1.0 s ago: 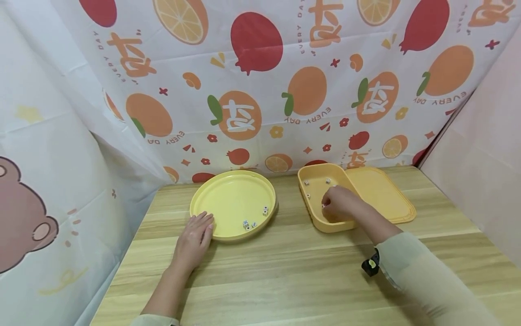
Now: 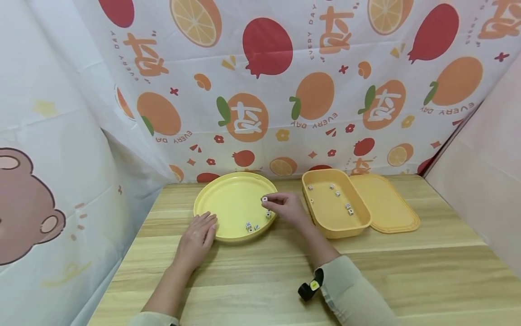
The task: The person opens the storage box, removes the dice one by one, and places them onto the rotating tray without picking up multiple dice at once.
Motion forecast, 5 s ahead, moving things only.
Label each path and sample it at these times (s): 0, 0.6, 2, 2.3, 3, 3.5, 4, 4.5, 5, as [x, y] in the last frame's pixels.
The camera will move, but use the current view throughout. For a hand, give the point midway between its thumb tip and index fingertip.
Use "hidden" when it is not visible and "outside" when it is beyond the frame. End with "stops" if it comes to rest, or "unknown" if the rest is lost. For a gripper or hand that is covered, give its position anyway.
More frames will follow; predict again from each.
small white die: [265, 199] [265, 219] stops
small white die: hidden hidden hidden hidden hidden [323, 201] [303, 186] [263, 208] [249, 223]
right hand: [249, 202] [247, 202] [320, 222] [315, 222] [312, 220] [308, 201] [288, 187] [248, 210] [246, 216]

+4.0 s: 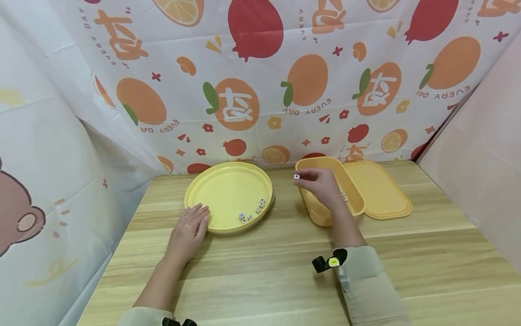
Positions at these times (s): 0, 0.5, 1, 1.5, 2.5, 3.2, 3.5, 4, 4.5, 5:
small white die: [296, 177] [255, 201] [241, 216] [237, 213] stops
small white die: [344, 194] [344, 194] [344, 194] [344, 194] hidden hidden [319, 194] [317, 196] [315, 197] [306, 177]
right hand: [281, 178] [240, 202] [238, 209] [228, 216] [311, 184] [314, 200] [307, 197] [299, 202] [301, 202] [290, 180]

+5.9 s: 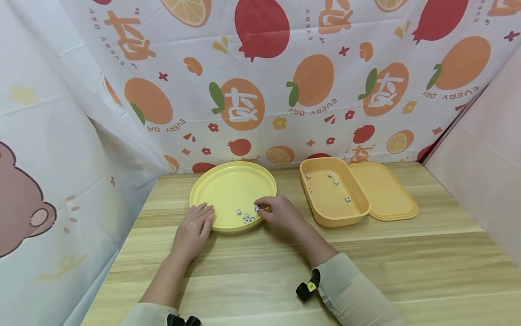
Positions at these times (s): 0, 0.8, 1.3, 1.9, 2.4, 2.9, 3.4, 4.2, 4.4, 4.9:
small white die: [348, 198] [348, 198] [348, 198] hidden hidden hidden hidden hidden [324, 198] [318, 179]
right hand: [241, 209] [247, 205] [282, 179] [316, 185] [314, 191] [315, 186] [311, 181] [310, 197] [311, 201] [304, 181]

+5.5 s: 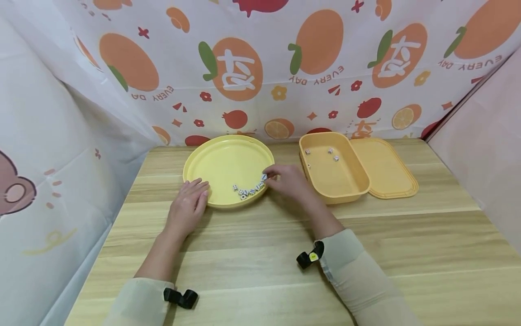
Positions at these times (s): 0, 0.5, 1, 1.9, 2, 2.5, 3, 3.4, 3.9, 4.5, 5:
small white die: [265, 177] [257, 186] [257, 186] [257, 186] [257, 186] [257, 186] [257, 186] [257, 186] [257, 186] hidden hidden
small white die: hidden hidden hidden hidden hidden hidden hidden [323, 179] [308, 158] [258, 180] [257, 185]
right hand: [250, 177] [243, 183] [249, 176] [307, 190] [308, 191] [308, 188] [308, 182] [309, 182] [293, 159] [242, 180] [242, 181]

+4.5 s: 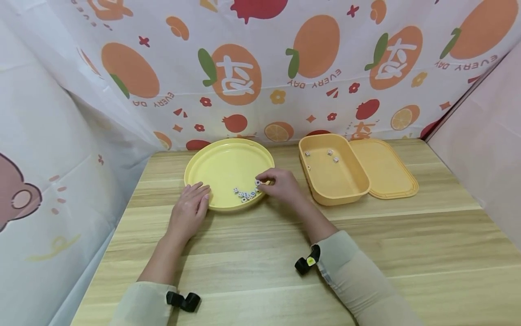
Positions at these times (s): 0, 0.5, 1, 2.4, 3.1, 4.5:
small white die: [309, 168] [309, 168] [309, 168] [311, 169] [310, 152] [253, 196]
right hand: [243, 183] [242, 184] [247, 179] [296, 173] [295, 153] [236, 185]

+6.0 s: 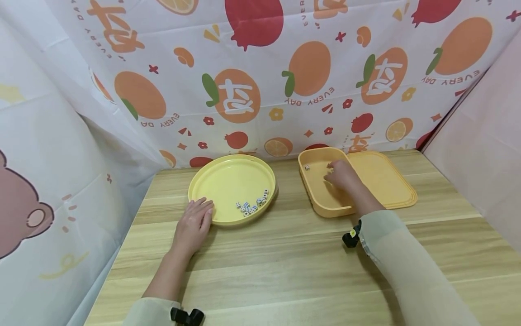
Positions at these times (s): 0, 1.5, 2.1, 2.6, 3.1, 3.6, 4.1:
small white die: hidden [324, 170] [292, 166] [261, 183] [250, 198] [246, 200] [246, 200]
right hand: [314, 172] [309, 172] [277, 167] [246, 184] [239, 196] [239, 195] [255, 177]

